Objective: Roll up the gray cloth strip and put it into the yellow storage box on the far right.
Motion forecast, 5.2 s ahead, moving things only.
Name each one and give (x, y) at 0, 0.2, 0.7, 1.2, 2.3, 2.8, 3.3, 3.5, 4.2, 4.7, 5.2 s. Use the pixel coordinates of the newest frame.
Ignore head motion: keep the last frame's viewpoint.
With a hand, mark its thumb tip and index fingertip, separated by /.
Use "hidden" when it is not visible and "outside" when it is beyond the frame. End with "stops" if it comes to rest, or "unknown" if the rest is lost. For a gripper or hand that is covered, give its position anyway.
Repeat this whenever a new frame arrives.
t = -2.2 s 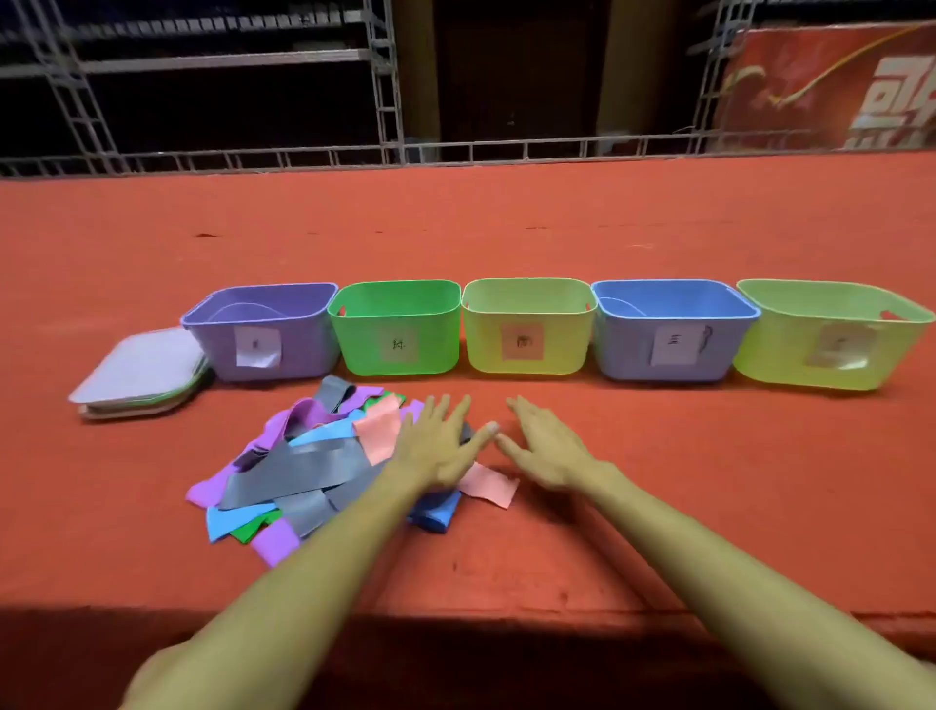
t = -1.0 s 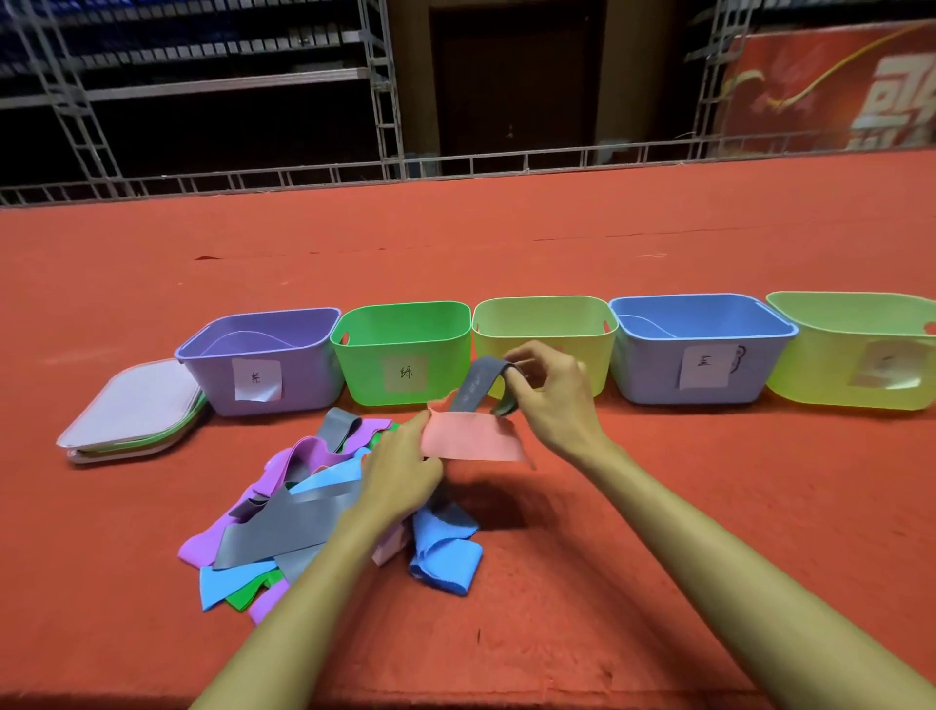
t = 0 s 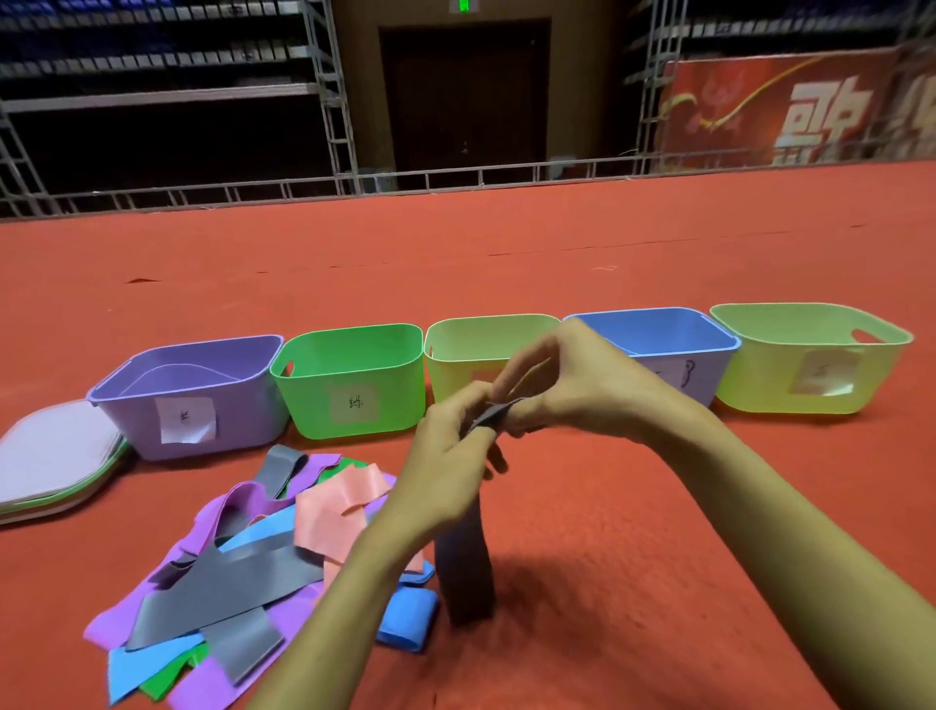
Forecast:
gray cloth strip: (465, 534) (497, 546) (489, 501) (532, 503) (535, 474) (546, 504) (526, 482) (531, 493) (531, 484) (540, 480) (545, 484)
left hand: (487, 433)/(520, 413) (492, 418)/(526, 407) (512, 365)/(508, 376) (517, 360)/(526, 383) (534, 374)/(534, 380) (539, 378)/(541, 369) (526, 376)/(529, 358) (526, 379)/(527, 354) (538, 390)/(536, 364) (536, 378)/(545, 375) (547, 408)/(530, 368)
right hand: (507, 418)/(494, 402) (509, 433)/(497, 403) (516, 393)/(522, 392) (538, 361)/(529, 369) (552, 361)/(543, 362) (542, 385)/(545, 363) (540, 371)/(542, 362) (544, 375)/(538, 361) (569, 374)/(548, 366) (562, 385)/(557, 354) (563, 385)/(551, 371)

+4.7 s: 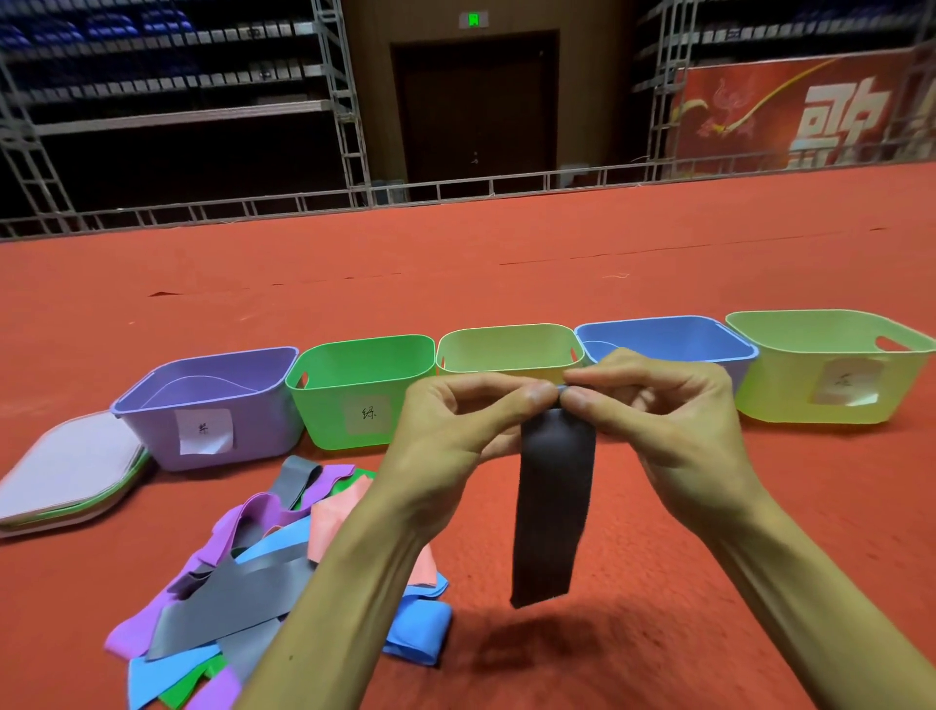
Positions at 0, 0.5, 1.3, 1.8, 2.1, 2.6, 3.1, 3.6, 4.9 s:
gray cloth strip: (553, 495) (558, 498) (544, 499) (551, 505) (541, 489) (538, 491) (567, 492) (543, 489) (564, 478)
left hand: (548, 393)/(557, 389) (559, 422)/(542, 381) (548, 425)/(537, 403) (543, 422)/(540, 407) (545, 432)/(532, 402) (546, 421)/(550, 412) (555, 442)/(543, 400) (542, 430)/(541, 402) (557, 419)/(565, 416)
right hand: (575, 399)/(569, 367) (575, 399)/(563, 384) (567, 413)/(559, 394) (567, 422)/(558, 390) (573, 409)/(555, 384) (570, 424)/(560, 391) (571, 413)/(559, 406) (568, 416)/(558, 393) (587, 423)/(580, 398)

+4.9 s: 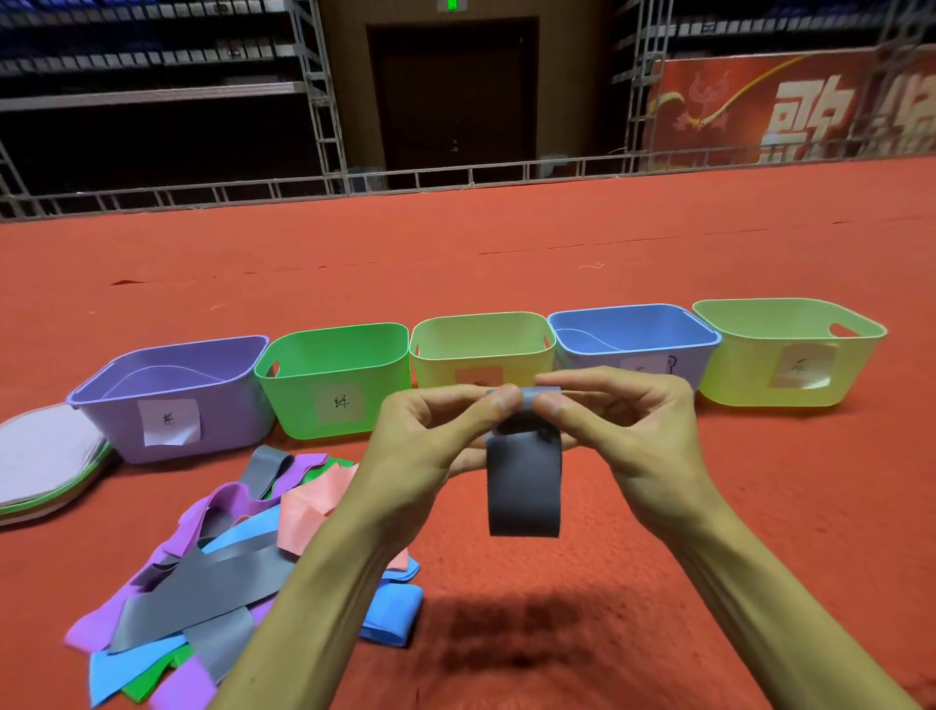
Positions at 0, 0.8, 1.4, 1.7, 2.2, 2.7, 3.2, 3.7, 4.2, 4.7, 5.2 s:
gray cloth strip: (524, 458) (525, 455) (526, 457) (528, 451) (532, 443) (537, 442) (544, 439) (567, 433) (682, 419) (755, 341) hidden
left hand: (516, 400)/(526, 398) (518, 423)/(521, 395) (531, 437)/(514, 393) (532, 418)/(527, 417) (527, 432)/(518, 401) (534, 417)/(532, 425) (536, 432)/(536, 425) (573, 443)/(561, 438) (685, 450)/(669, 405) (733, 419)/(703, 377) (694, 463)/(673, 447)
right hand: (546, 404)/(540, 380) (560, 408)/(545, 391) (557, 412)/(538, 405) (548, 422)/(545, 394) (568, 402)/(542, 424) (558, 433)/(549, 413) (561, 421)/(545, 433) (582, 443)/(572, 420) (700, 436)/(693, 411) (766, 348)/(775, 336) (719, 340)/(722, 338)

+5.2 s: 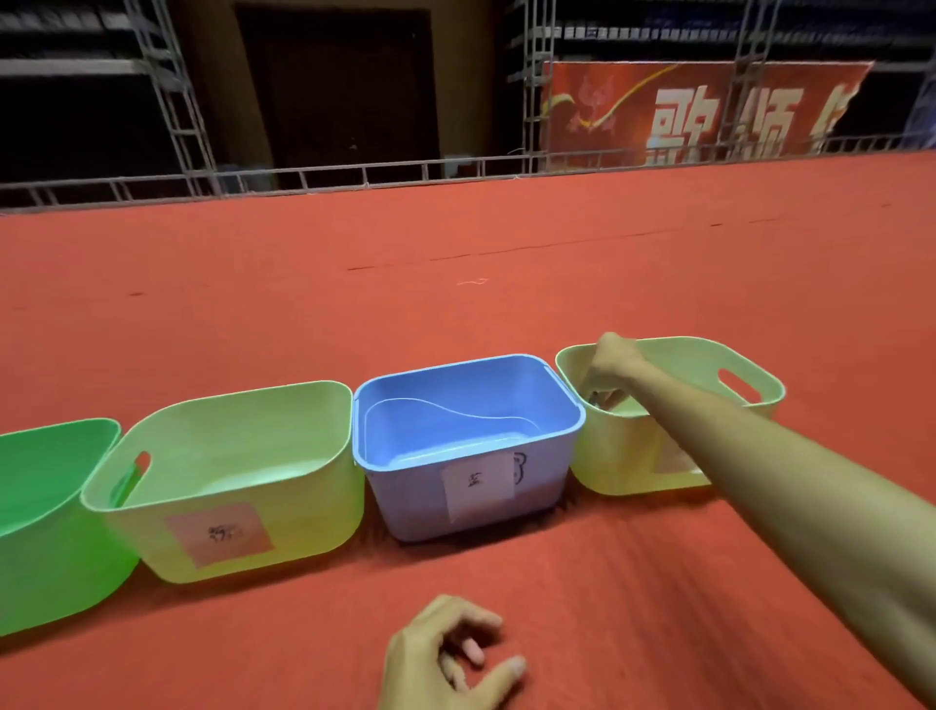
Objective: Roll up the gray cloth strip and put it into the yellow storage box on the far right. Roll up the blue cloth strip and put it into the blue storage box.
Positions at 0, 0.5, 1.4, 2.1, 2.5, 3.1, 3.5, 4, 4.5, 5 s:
left hand: (533, 669)/(505, 629) (522, 669)/(495, 660) outside unknown
right hand: (587, 400)/(591, 398) (577, 399)/(590, 392) outside outside outside outside outside outside outside unknown

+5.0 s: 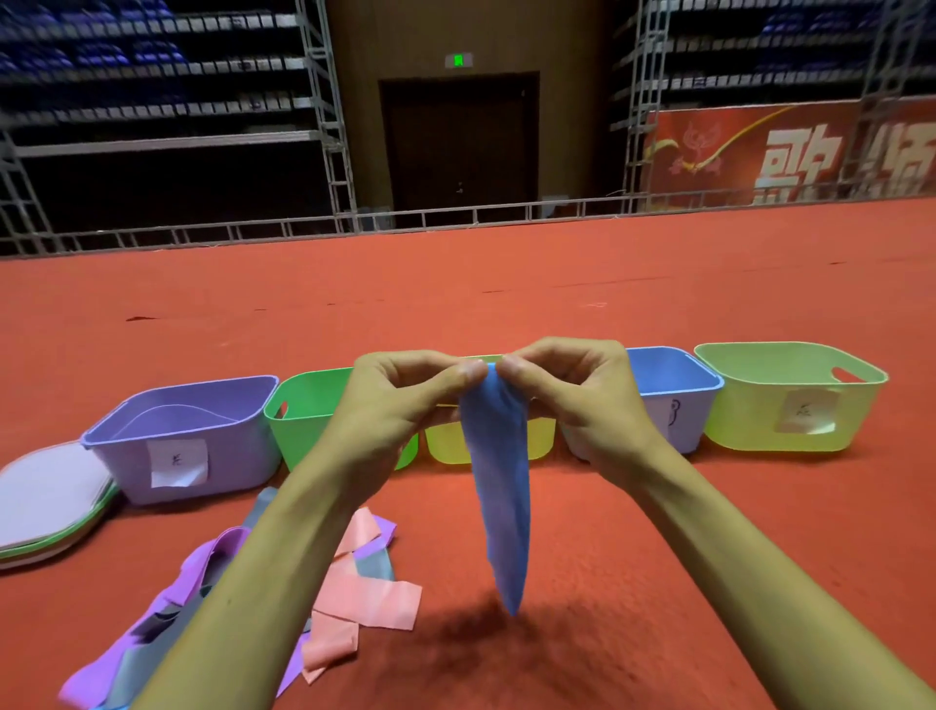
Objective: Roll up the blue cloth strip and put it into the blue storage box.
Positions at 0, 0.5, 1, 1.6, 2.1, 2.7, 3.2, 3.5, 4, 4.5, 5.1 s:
blue cloth strip: (500, 480) (472, 472) (496, 474) (495, 484) (486, 479) (494, 484) (491, 486) (484, 475) (508, 493) (502, 490) (499, 466)
left hand: (481, 370)/(491, 376) (474, 344)/(478, 341) (479, 342)/(475, 345) (475, 351)/(483, 355) (474, 369)/(478, 348) (478, 363)/(484, 362) (471, 368)/(478, 359) (481, 380)/(482, 358) (487, 385)/(488, 355) (497, 379)/(494, 372) (473, 385)/(482, 355)
right hand: (505, 365)/(500, 377) (504, 339)/(500, 339) (494, 336)/(494, 340) (499, 350)/(495, 344) (494, 364)/(492, 350) (494, 366)/(493, 353) (496, 373)/(494, 357) (502, 383)/(494, 365) (494, 367)/(496, 367) (492, 376)/(499, 359) (496, 365)/(493, 358)

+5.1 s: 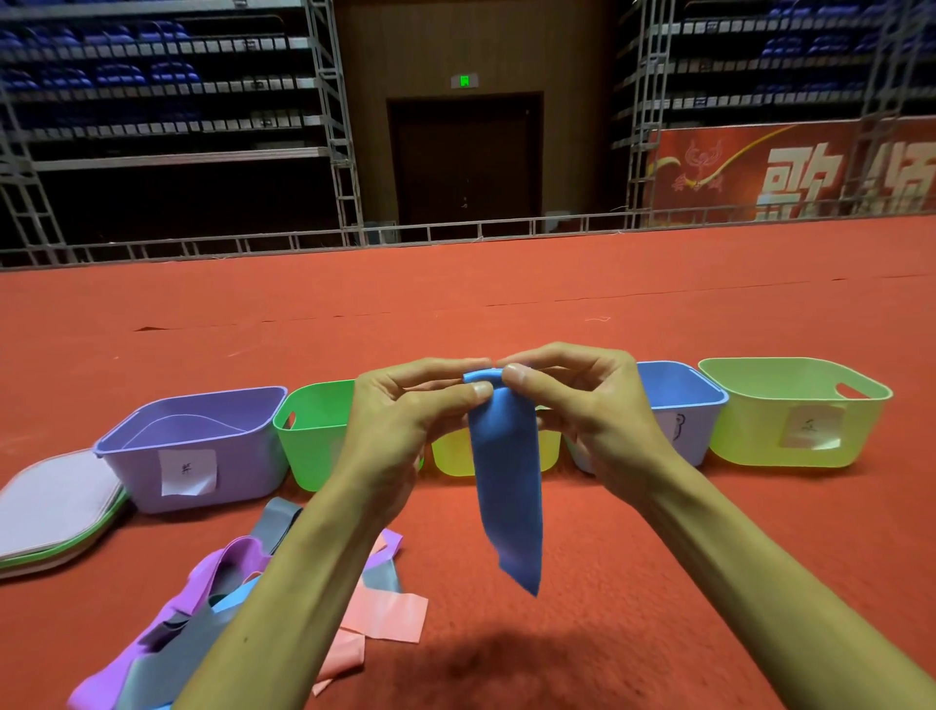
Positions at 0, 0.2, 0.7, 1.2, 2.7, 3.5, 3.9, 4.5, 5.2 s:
blue cloth strip: (509, 476) (519, 484) (486, 483) (514, 482) (511, 467) (518, 463) (508, 476) (523, 472) (521, 461)
left hand: (484, 397)/(492, 368) (498, 406)/(493, 364) (478, 388)/(491, 378) (489, 389)/(488, 364) (500, 405)/(498, 373) (503, 413)/(504, 388) (504, 395)/(514, 401) (512, 418)/(513, 400) (507, 419)/(509, 396)
right hand: (506, 377)/(503, 371) (511, 375)/(505, 371) (515, 383)/(504, 362) (516, 378)/(513, 374) (524, 386)/(510, 385) (533, 392)/(522, 400) (531, 408)/(528, 387) (544, 395)/(535, 397) (546, 396)/(535, 405)

